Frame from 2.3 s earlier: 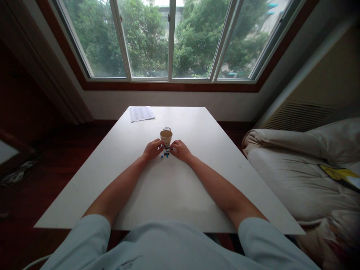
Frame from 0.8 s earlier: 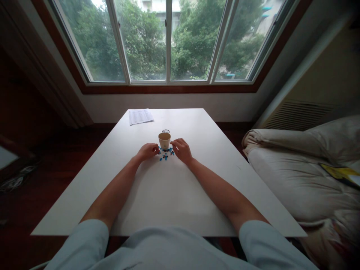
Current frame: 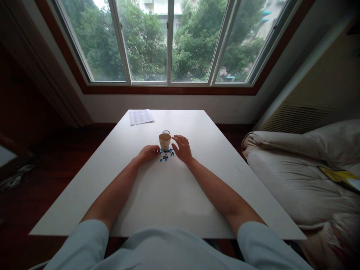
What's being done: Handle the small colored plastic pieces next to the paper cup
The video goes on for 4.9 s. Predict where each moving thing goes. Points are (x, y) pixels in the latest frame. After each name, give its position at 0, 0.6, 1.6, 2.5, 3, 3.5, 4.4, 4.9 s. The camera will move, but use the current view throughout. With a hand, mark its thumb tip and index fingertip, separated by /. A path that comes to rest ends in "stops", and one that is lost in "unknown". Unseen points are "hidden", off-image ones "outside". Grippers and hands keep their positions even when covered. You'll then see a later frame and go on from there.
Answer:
left hand: (158, 153)/(159, 154) (156, 152)/(158, 152) (156, 151)/(159, 150) (156, 151)/(159, 151) (154, 145)/(157, 145) (159, 139)/(162, 138) (160, 140)/(163, 139) (154, 142)/(157, 141)
right hand: (174, 144)/(172, 138) (176, 153)/(173, 152) (173, 151)/(172, 151) (176, 151)/(174, 151) (175, 148)/(172, 150) (175, 148)/(172, 149) (175, 146)/(171, 144) (170, 146)/(169, 135)

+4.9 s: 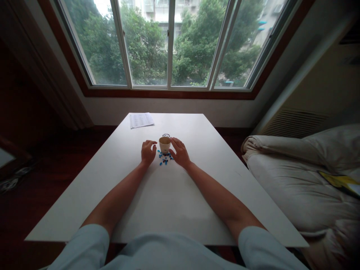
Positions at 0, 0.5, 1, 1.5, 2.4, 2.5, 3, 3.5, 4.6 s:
left hand: (154, 146)/(157, 144) (156, 148)/(159, 148) (164, 155)/(166, 154) (165, 156)/(166, 155) (166, 157)/(167, 156) (166, 156)/(167, 156) (166, 157)/(168, 156) (166, 158)/(169, 156) (168, 157)/(172, 157)
right hand: (170, 150)/(170, 139) (166, 149)/(168, 138) (173, 155)/(172, 155) (173, 155)/(172, 155) (174, 154)/(172, 154) stops

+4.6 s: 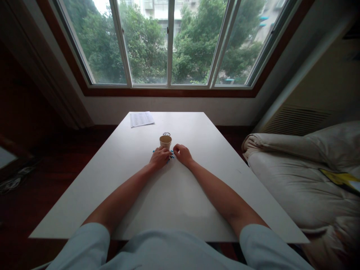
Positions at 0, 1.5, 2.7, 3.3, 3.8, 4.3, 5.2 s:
small blue and dark plastic pieces: (171, 156) (171, 153) (164, 156) stops
left hand: (169, 156)/(173, 155) (169, 159)/(174, 157) (164, 144)/(164, 143) (161, 137)/(161, 137) (159, 139)/(159, 138) (162, 154)/(163, 154) (162, 158)/(164, 158)
right hand: (176, 151)/(175, 152) (177, 151)/(174, 151) (175, 153)/(172, 153) (175, 152)/(173, 153) (174, 153)/(172, 153) (171, 156)/(167, 154) (172, 155)/(170, 155)

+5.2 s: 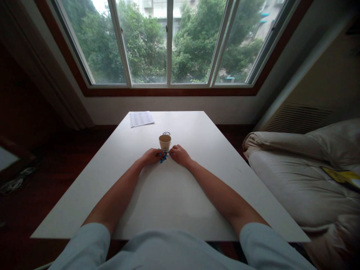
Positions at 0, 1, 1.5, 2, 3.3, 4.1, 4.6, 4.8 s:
right hand: (172, 154)/(170, 154) (174, 154)/(172, 153) (175, 157)/(171, 155) (180, 152)/(176, 153) (167, 158)/(166, 158) (170, 148)/(169, 148) (170, 137)/(171, 137) (170, 134)/(170, 134)

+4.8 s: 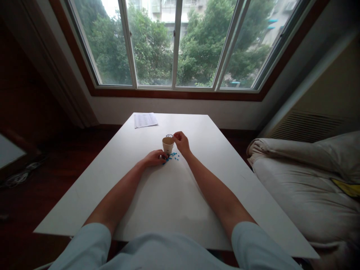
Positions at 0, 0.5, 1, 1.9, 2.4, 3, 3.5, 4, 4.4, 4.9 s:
left hand: (165, 162)/(168, 159) (164, 161)/(168, 160) (165, 160)/(167, 159) (161, 142)/(162, 140) (165, 142)/(166, 138) (160, 146)/(164, 144) (162, 148)/(166, 145) (161, 154)/(163, 154) (164, 159)/(165, 158) (163, 159)/(164, 159)
right hand: (174, 137)/(174, 137) (173, 138)/(173, 137) (172, 138)/(171, 137) (181, 145)/(180, 145) (181, 146)/(179, 145) (173, 151)/(172, 151) (172, 156)/(169, 154) (171, 156)/(169, 155) (173, 157)/(171, 155) (175, 157)/(172, 156)

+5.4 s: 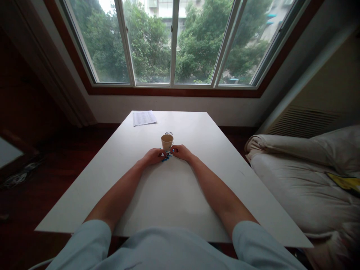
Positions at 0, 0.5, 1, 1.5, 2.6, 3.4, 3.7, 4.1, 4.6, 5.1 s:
left hand: (164, 158)/(166, 157) (166, 159)/(168, 157) (167, 158)/(168, 158) (167, 158)/(169, 158) (165, 148)/(165, 149) (165, 139)/(164, 140) (165, 140)/(165, 141) (160, 142)/(162, 142) (166, 154)/(165, 153) (166, 156)/(167, 154)
right hand: (174, 153)/(172, 153) (173, 154)/(172, 154) (172, 153)/(171, 153) (174, 151)/(173, 151) (176, 136)/(175, 137) (175, 144)/(175, 146) (172, 148)/(171, 149) (170, 154)/(168, 153) stops

